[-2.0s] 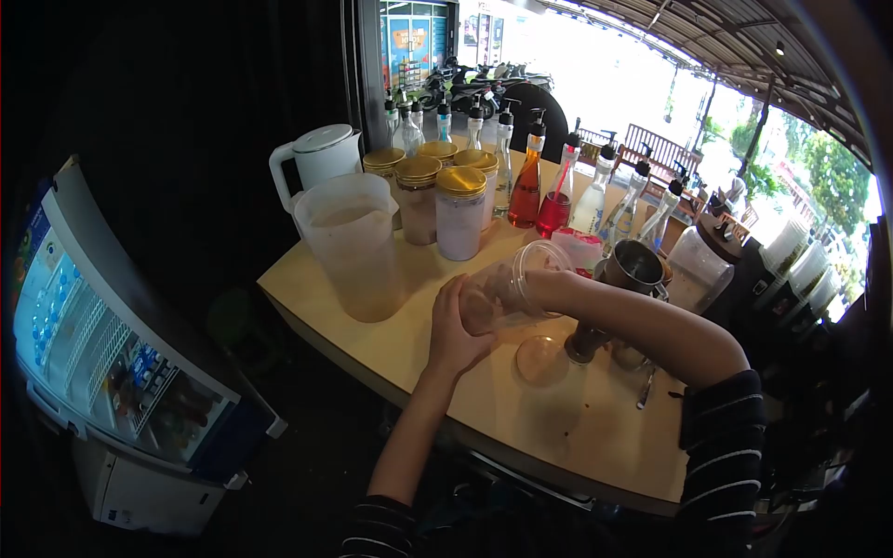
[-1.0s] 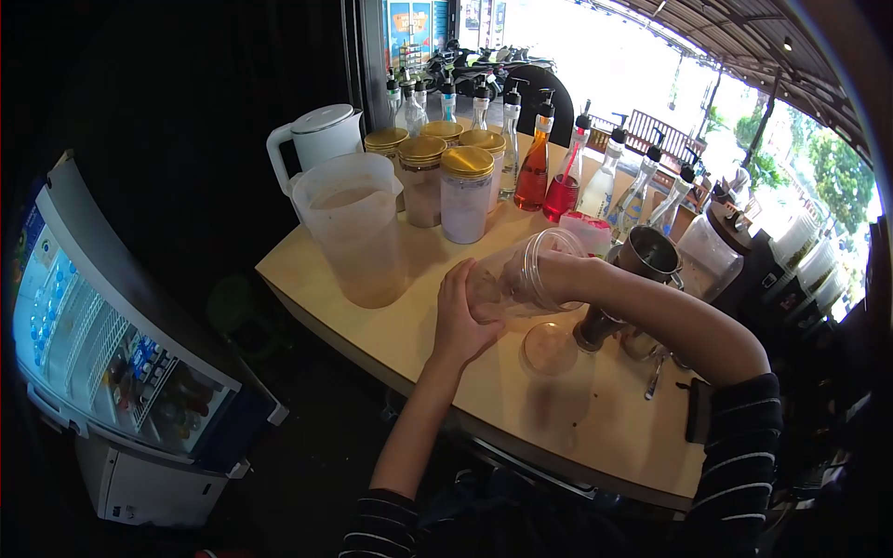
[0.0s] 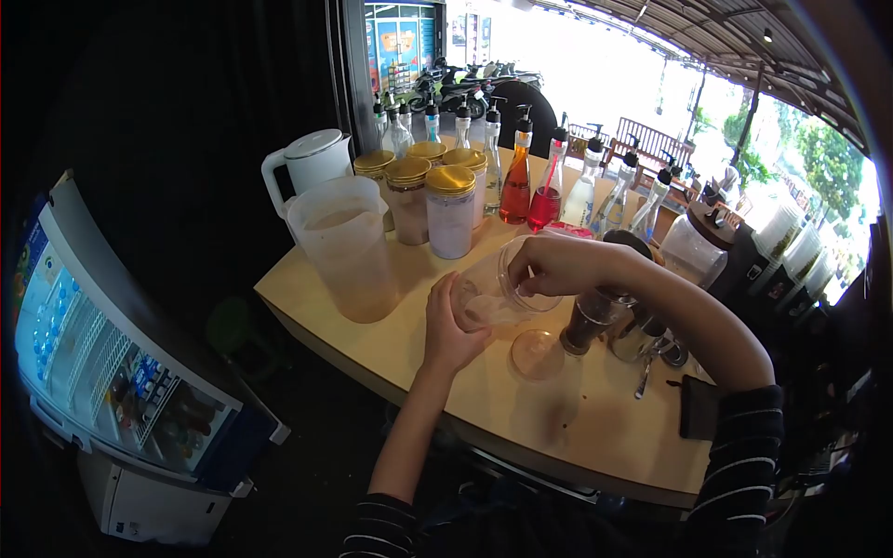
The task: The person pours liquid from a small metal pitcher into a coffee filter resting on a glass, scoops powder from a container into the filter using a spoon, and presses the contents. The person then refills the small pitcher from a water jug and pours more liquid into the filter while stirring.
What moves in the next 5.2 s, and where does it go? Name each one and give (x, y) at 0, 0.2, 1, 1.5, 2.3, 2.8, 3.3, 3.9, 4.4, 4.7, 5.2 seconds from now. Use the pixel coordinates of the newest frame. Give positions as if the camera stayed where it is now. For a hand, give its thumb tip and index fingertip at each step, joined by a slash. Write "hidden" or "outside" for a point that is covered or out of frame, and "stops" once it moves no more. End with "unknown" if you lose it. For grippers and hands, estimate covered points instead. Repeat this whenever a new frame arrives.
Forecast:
clear plastic powder container with red label: (502, 286) (504, 283) (496, 285) (484, 269) (478, 268) (478, 268) (477, 268) (479, 267) (479, 268) (487, 270) (489, 272)
white plastic scoop spoon: (491, 303) (504, 296) (543, 254) (644, 233) (666, 236) (660, 233) (660, 250) (659, 248) (659, 237) (597, 201) (549, 204)
left hand: (487, 325)/(456, 273) (487, 326)/(456, 273) (496, 330)/(463, 279) (511, 329)/(478, 290) (509, 327)/(475, 288) (509, 327)/(474, 288) (509, 326)/(475, 287) (510, 326)/(477, 286) (511, 327)/(476, 286) (512, 330)/(470, 283) (511, 331)/(471, 280)
right hand: (525, 294)/(517, 289) (540, 289)/(529, 283) (584, 255)/(574, 255) (681, 247)/(670, 242) (695, 255)/(691, 244) (690, 255)/(686, 245) (691, 274)/(687, 260) (687, 281)/(682, 259) (688, 264)/(683, 245) (647, 234)/(637, 210) (582, 222)/(570, 204)

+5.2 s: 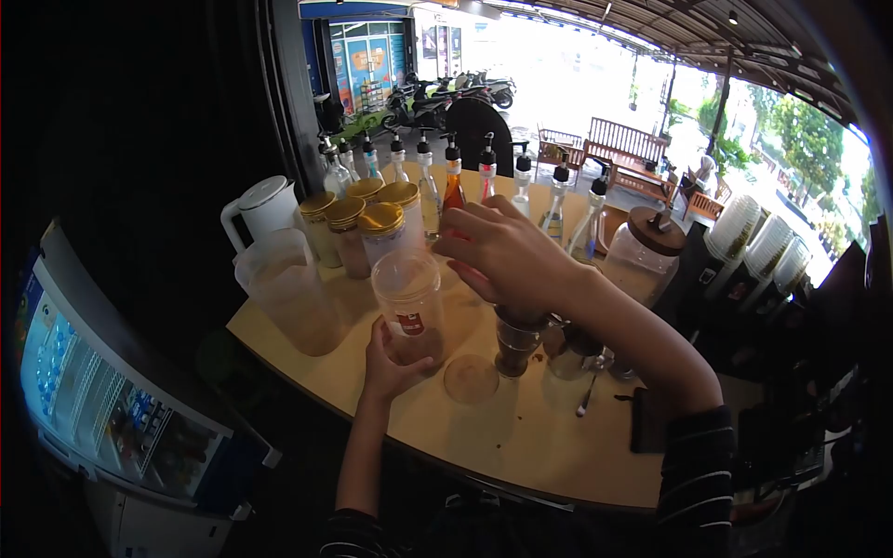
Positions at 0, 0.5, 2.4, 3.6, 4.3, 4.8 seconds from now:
small metal pitcher: (572, 354) (577, 349) (576, 246) (578, 239) (568, 231) (623, 283)
metal coffee drip filter: (520, 314) (520, 314) hidden (527, 292) stops
left hand: (434, 361)/(398, 314) (504, 339)/(483, 299) unknown
right hand: (456, 267)/(442, 251) (608, 348)/(611, 342) (584, 234)/(599, 222) (584, 230)/(597, 217) (573, 225)/(586, 212) (644, 261)/(652, 267)

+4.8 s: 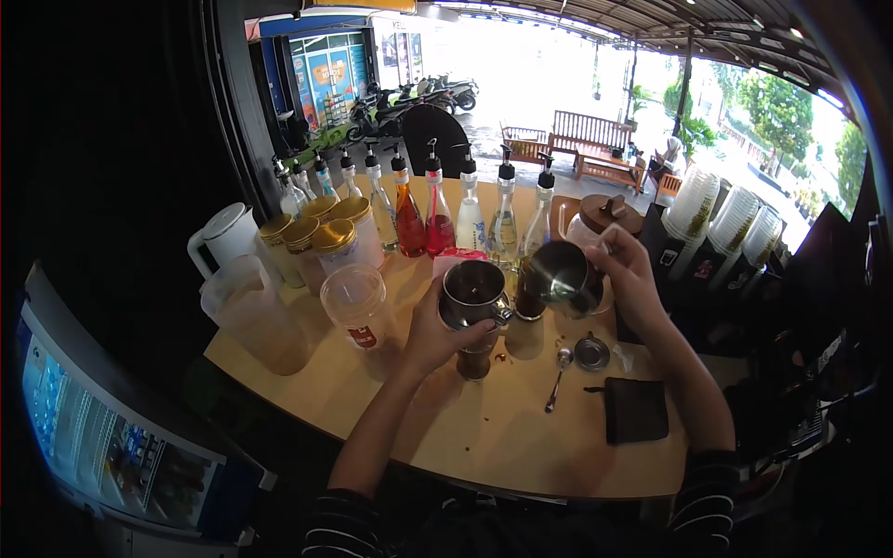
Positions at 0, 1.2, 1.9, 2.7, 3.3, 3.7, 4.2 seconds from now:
small metal pitcher: (565, 276) (531, 339) stops
small metal spoon: (557, 382) (562, 381) (591, 344) (467, 262) (470, 260) (481, 266) (490, 266)
right hand: (586, 251)/(596, 256) (563, 384)/(560, 379) (596, 355)/(595, 358) (492, 260)/(488, 258) (488, 266)/(487, 262) (497, 270)/(494, 266) (501, 279)/(496, 273)

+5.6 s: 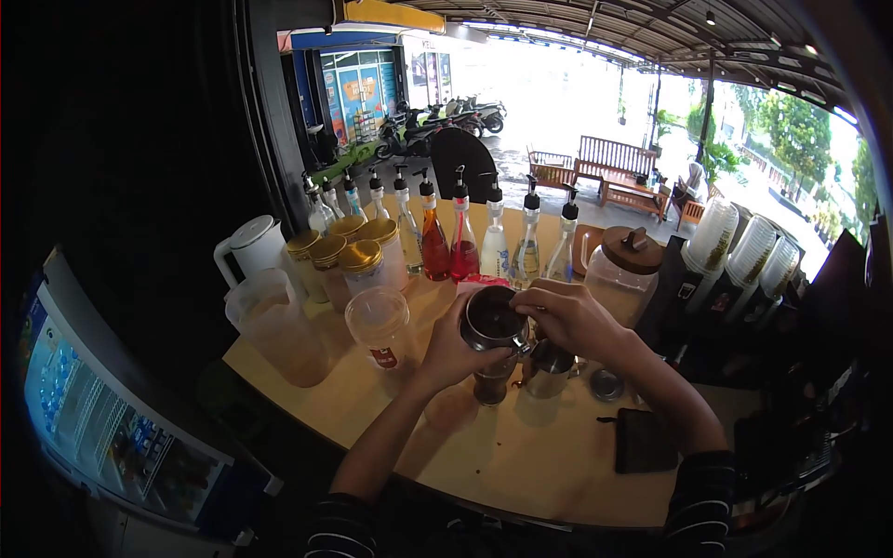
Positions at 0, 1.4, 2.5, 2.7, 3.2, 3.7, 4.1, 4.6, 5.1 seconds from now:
metal coffee drip filter: (493, 318) (491, 306) (495, 308) (493, 307) (491, 307) (493, 305) (496, 310) (491, 305) (482, 302)
small metal spoon: (522, 307) (538, 298) (523, 301) (520, 303) (521, 305) (526, 300) (518, 298) (508, 293) (511, 296)
left hand: (511, 351)/(489, 292) (506, 337)/(486, 275) (506, 343)/(492, 273) (507, 340)/(490, 272) (500, 344)/(493, 273) (501, 341)/(494, 271) (502, 348)/(496, 274) (503, 344)/(486, 269) (509, 332)/(475, 275)
right hand: (524, 317)/(515, 306) (548, 297)/(532, 299) (535, 288)/(527, 290) (532, 290)/(525, 292) (536, 288)/(525, 290) (531, 293)/(521, 292) (521, 283)/(520, 293) (506, 281)/(509, 293) (517, 285)/(513, 290)

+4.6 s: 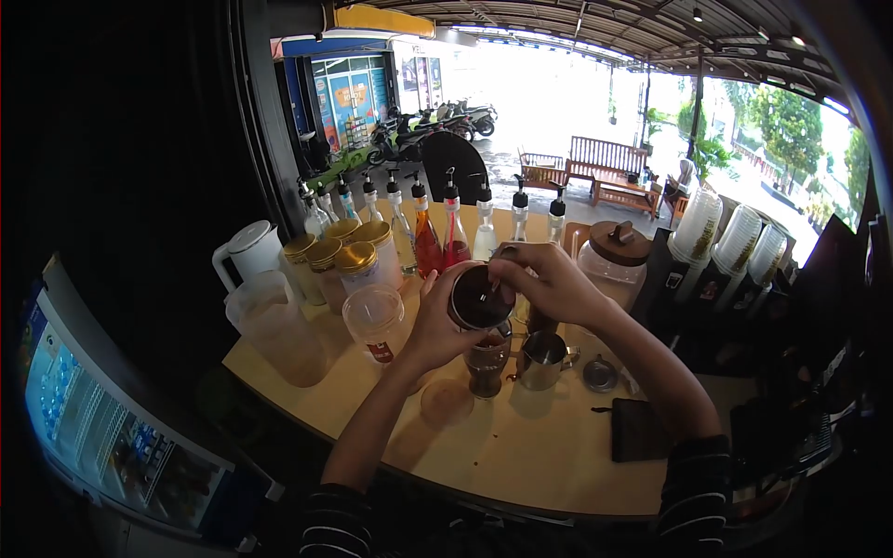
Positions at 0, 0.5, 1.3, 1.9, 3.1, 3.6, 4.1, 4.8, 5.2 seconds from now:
small metal spoon: (495, 283) (499, 286) (510, 284) (507, 302) (496, 314) (494, 311) (496, 309) (506, 311) (509, 307)
left hand: (494, 335)/(476, 263) (499, 322)/(465, 269) (499, 323)/(457, 274) (498, 327)/(465, 273) (495, 327)/(461, 274) (501, 325)/(461, 271) (500, 333)/(470, 271) stops
right hand: (493, 270)/(497, 284) (504, 275)/(501, 281) (512, 287)/(515, 276) (518, 304)/(515, 294) (512, 325)/(507, 308) (512, 323)/(504, 309) (515, 335)/(499, 316) (515, 316)/(509, 307) (523, 304)/(513, 304)

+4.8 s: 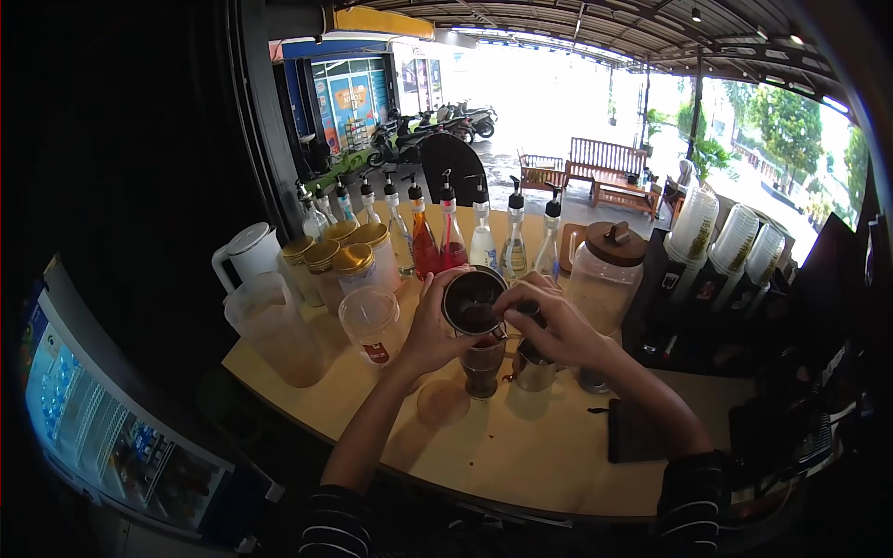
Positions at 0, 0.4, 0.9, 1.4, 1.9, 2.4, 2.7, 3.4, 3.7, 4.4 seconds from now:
small metal spoon: (498, 311) (501, 307) (496, 308) (498, 299) (495, 295) (504, 298) (506, 308) (518, 283) (507, 294) (507, 293)
left hand: (490, 335)/(466, 272) (487, 335)/(463, 273) (484, 335)/(459, 274) (485, 333)/(461, 274) (483, 333)/(467, 274) (487, 334)/(473, 274) (487, 335)/(478, 274) (500, 337)/(472, 280) (497, 338)/(470, 285) (487, 301)/(480, 296)
right hand: (507, 317)/(501, 307) (515, 304)/(505, 304) (507, 305)/(499, 305) (505, 302)/(496, 300) (508, 298)/(500, 298) (516, 299)/(508, 301) (519, 296)/(512, 299) (528, 276)/(524, 279) (512, 292)/(512, 290) (516, 309)/(514, 291)

